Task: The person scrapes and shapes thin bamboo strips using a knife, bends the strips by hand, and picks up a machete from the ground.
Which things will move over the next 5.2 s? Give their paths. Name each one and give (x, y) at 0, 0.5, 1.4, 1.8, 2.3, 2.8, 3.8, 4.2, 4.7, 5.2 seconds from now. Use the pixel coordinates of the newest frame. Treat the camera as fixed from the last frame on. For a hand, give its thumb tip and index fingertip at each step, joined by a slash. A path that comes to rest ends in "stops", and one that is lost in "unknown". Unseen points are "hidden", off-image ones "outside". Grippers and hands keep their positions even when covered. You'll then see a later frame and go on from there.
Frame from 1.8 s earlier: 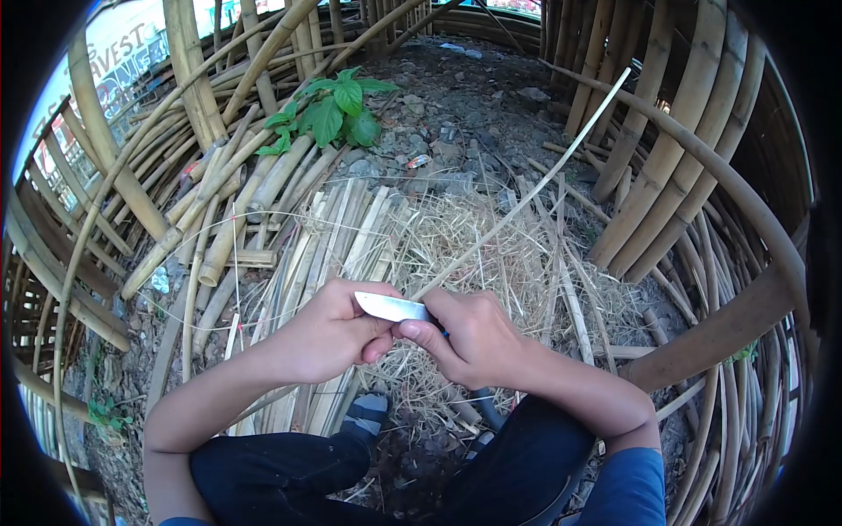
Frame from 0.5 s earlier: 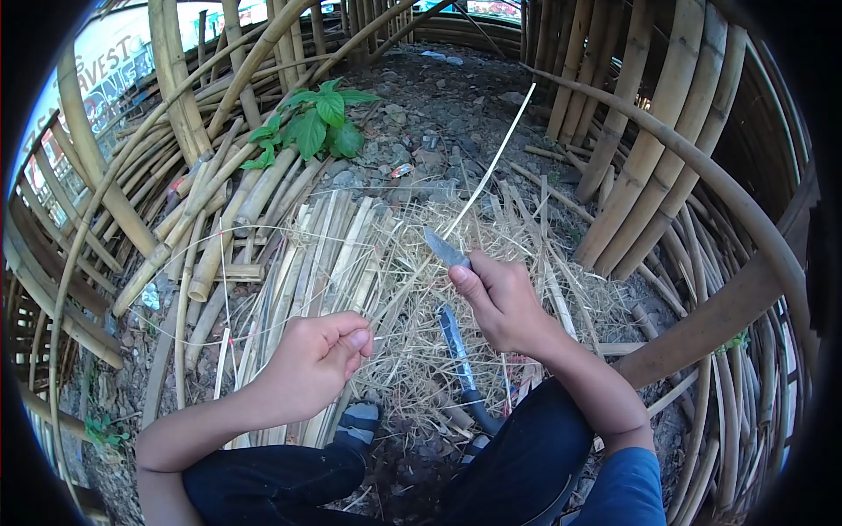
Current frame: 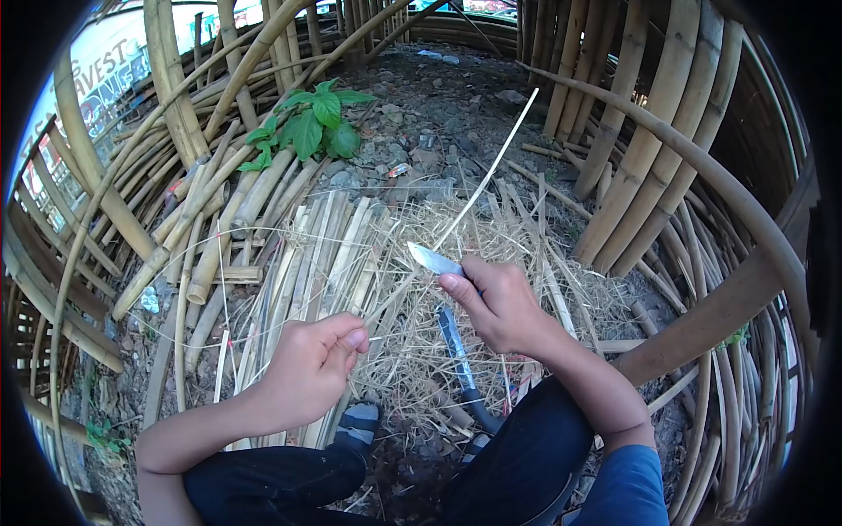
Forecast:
small knife with blue handle: (445, 267) (469, 247) (564, 265) (602, 246) (594, 246) (525, 274) (547, 238) (597, 207) (530, 229) (440, 286)
thin bamboo strip: (432, 251) (443, 254) (425, 287) (386, 250) (339, 188) (304, 75) (347, 85) (362, 161) (331, 118) (423, 242)
left hand: (356, 337)/(360, 353) (348, 338)/(354, 352) (326, 336)/(334, 335) (286, 294)/(291, 287) (225, 236)/(228, 226) (183, 151)/(181, 146) (206, 177)/(211, 162) (206, 208)/(215, 191) (184, 186)/(188, 174) (335, 289)/(337, 281)
right hand: (444, 278)/(467, 295) (463, 265)/(483, 286) (583, 190)/(572, 195) (623, 197)/(610, 196) (622, 202)/(610, 203) (509, 235)/(517, 210) (537, 214)/(553, 195) (592, 198)/(580, 193) (525, 214)/(534, 209) (444, 287)/(448, 310)

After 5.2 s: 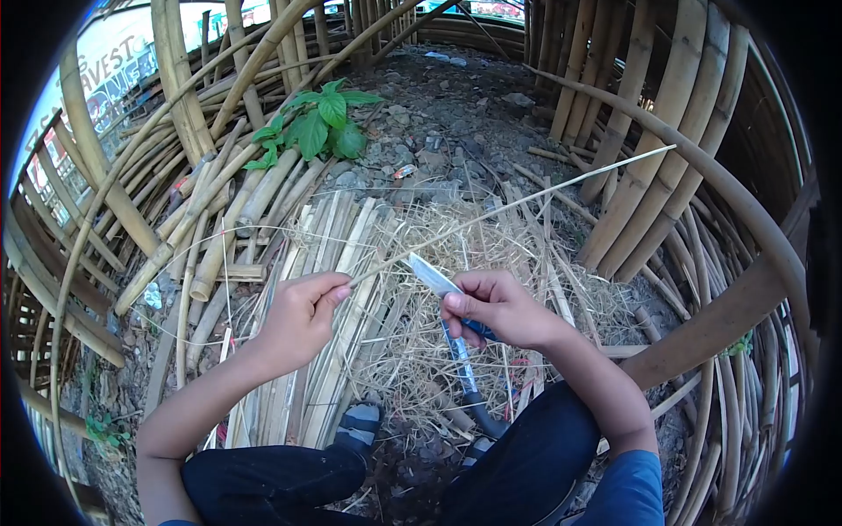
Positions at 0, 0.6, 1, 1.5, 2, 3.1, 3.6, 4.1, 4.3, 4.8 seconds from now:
small knife with blue handle: (445, 288) (460, 275) (526, 234) (590, 217) (535, 233) (451, 286) (453, 293) (460, 288) stops
thin bamboo strip: (428, 243) (438, 263) (438, 255) (454, 272) (468, 252) (480, 264) (479, 271) (475, 266) (473, 266) (442, 242)
left hand: (338, 289)/(341, 281) (346, 310)/(349, 305) (316, 315)/(323, 311) (333, 327)/(331, 330) (315, 320)/(310, 330) (410, 313)/(419, 313) (400, 322)/(406, 318) (393, 321)/(403, 320) (393, 320)/(401, 320) (372, 309)/(382, 315)
right hand: (449, 289)/(452, 312) (468, 278)/(465, 304) (533, 232)/(526, 260) (587, 205)/(568, 213) (540, 235)/(533, 272) (458, 288)/(442, 273) (462, 293)/(450, 280) (470, 284)/(460, 268) (473, 283)/(459, 266) (464, 287)/(464, 300)

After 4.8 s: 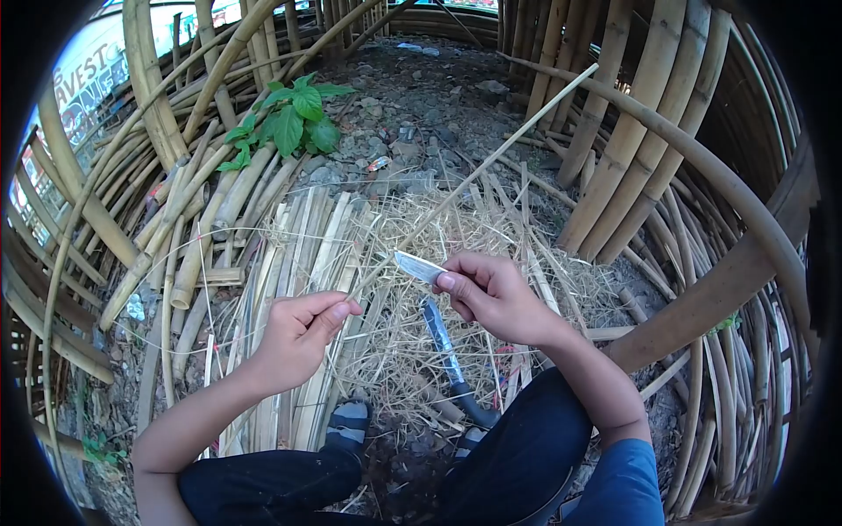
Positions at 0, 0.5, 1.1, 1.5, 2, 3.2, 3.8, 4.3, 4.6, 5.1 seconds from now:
small knife with blue handle: (434, 275) (421, 282) (476, 237) (571, 199) (571, 214) (530, 233) (552, 249) (565, 235) (560, 225) (415, 301)
thin bamboo strip: (414, 234) (439, 262) (410, 273) (389, 277) (364, 243) (285, 181) (266, 216) (278, 243) (315, 260) (381, 301)
left hand: (347, 308)/(358, 312) (367, 327)/(376, 330) (350, 334)/(359, 340) (316, 347)/(324, 354) (274, 293)/(279, 287) (216, 202)/(222, 187) (210, 228)/(220, 222) (231, 247)/(238, 249) (290, 277)/(289, 294) (338, 320)/(346, 321)
right hand: (440, 279)/(441, 292) (429, 285)/(430, 302) (483, 236)/(476, 253) (565, 193)/(555, 212) (542, 208)/(540, 202) (510, 226)/(511, 219) (558, 208)/(541, 212) (579, 198)/(556, 212) (564, 209)/(540, 229) (424, 300)/(425, 330)

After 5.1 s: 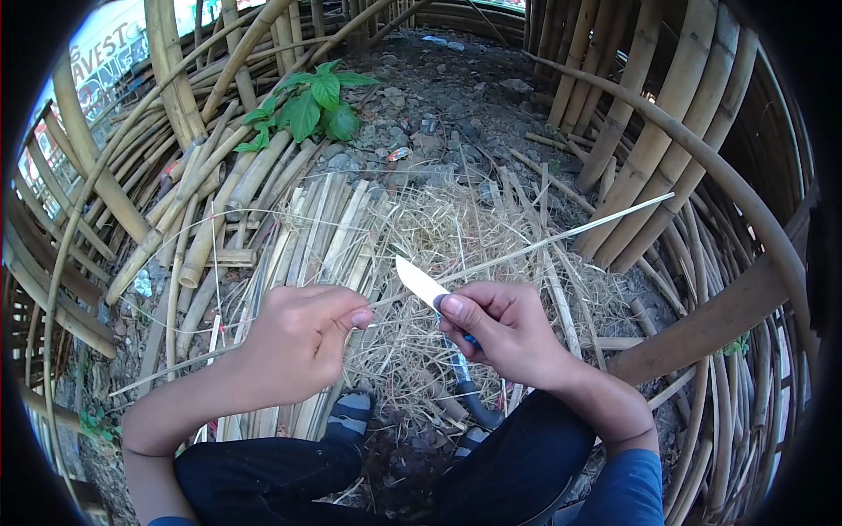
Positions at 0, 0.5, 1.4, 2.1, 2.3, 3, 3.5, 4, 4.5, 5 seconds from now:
small knife with blue handle: (437, 299) (461, 288) (612, 248) (537, 247) (547, 231) (610, 231) (607, 227) (587, 255) (585, 256) (564, 247)
thin bamboo strip: (401, 296) (401, 297) (365, 257) (294, 170) (273, 197) (260, 211) (258, 194) (270, 217) (269, 218) (264, 167)
left hand: (355, 313)/(362, 314) (349, 313)/(360, 319) (272, 291)/(288, 285) (202, 208)/(214, 194) (200, 215)/(210, 197) (206, 225)/(213, 194) (202, 209)/(212, 199) (215, 222)/(225, 217) (215, 220)/(224, 219) (197, 185)/(200, 176)
right hand: (446, 299)/(444, 329) (468, 284)/(460, 309) (625, 200)/(611, 216) (521, 254)/(526, 261) (529, 242)/(534, 248) (580, 227)/(584, 227) (582, 223)/(580, 228) (590, 213)/(579, 228) (588, 213)/(578, 227) (534, 245)/(538, 242)

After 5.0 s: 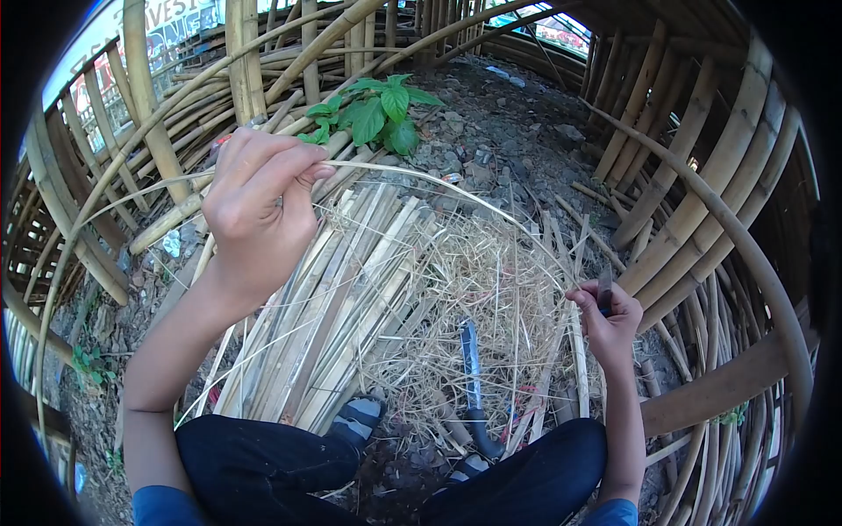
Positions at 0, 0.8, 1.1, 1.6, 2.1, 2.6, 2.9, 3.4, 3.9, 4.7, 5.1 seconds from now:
small knife with blue handle: (605, 297) (630, 278) (628, 282) (551, 314) (589, 295) (634, 307) (637, 308) (645, 300) (501, 323) (537, 299) (503, 321)
thin bamboo strip: (368, 166) (346, 119) (361, 84) (358, 70) (368, 93) (398, 203) (409, 200) (424, 288) (479, 315) (465, 315) (474, 323)
left hand: (306, 163)/(319, 156) (249, 126)/(266, 105) (228, 110)/(238, 96) (223, 99)/(230, 87) (225, 113)/(235, 102) (230, 168)/(251, 160) (260, 190)/(271, 185) (404, 297)/(409, 303) (439, 328)/(456, 325) (418, 329)/(434, 328) (428, 335)/(448, 335)
right hand: (580, 290)/(583, 288) (611, 269)/(607, 275) (610, 267)/(612, 261) (528, 325)/(535, 291) (573, 287)/(574, 279) (648, 275)/(637, 279) (646, 273)/(634, 281) (656, 277)/(637, 278) (502, 332)/(496, 360) (533, 303)/(529, 330) (501, 329)/(496, 359)

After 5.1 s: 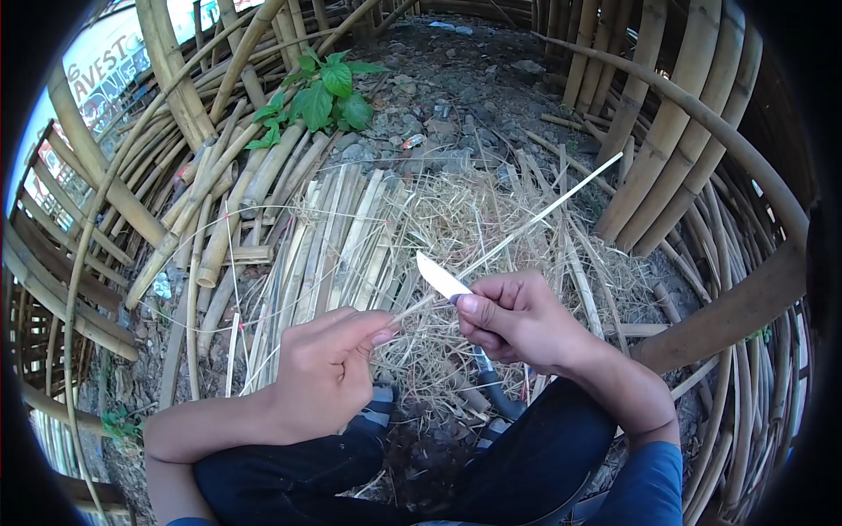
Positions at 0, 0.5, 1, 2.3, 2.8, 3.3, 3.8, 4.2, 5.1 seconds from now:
small knife with blue handle: (457, 293) (445, 322) (438, 335) (466, 314) (443, 331) (486, 279) (509, 261) (522, 259) (438, 331)
thin bamboo strip: (421, 304) (456, 298) (460, 310) (482, 290) (455, 307) (420, 296) (413, 299) (410, 303) (440, 306)
left hand: (372, 329)/(393, 323) (379, 331)/(405, 325) (381, 339)/(407, 335) (374, 340)/(402, 336) (370, 340)/(400, 331) (343, 335)/(373, 323) (349, 324)/(370, 323) (349, 329)/(368, 329) (365, 343)/(393, 331)
right hand: (455, 304)/(459, 338) (449, 326)/(455, 357) (441, 342)/(454, 375) (467, 322)/(474, 356) (446, 336)/(453, 364) (489, 284)/(490, 315) (515, 261)/(513, 292) (528, 268)/(524, 278) (442, 334)/(450, 362)

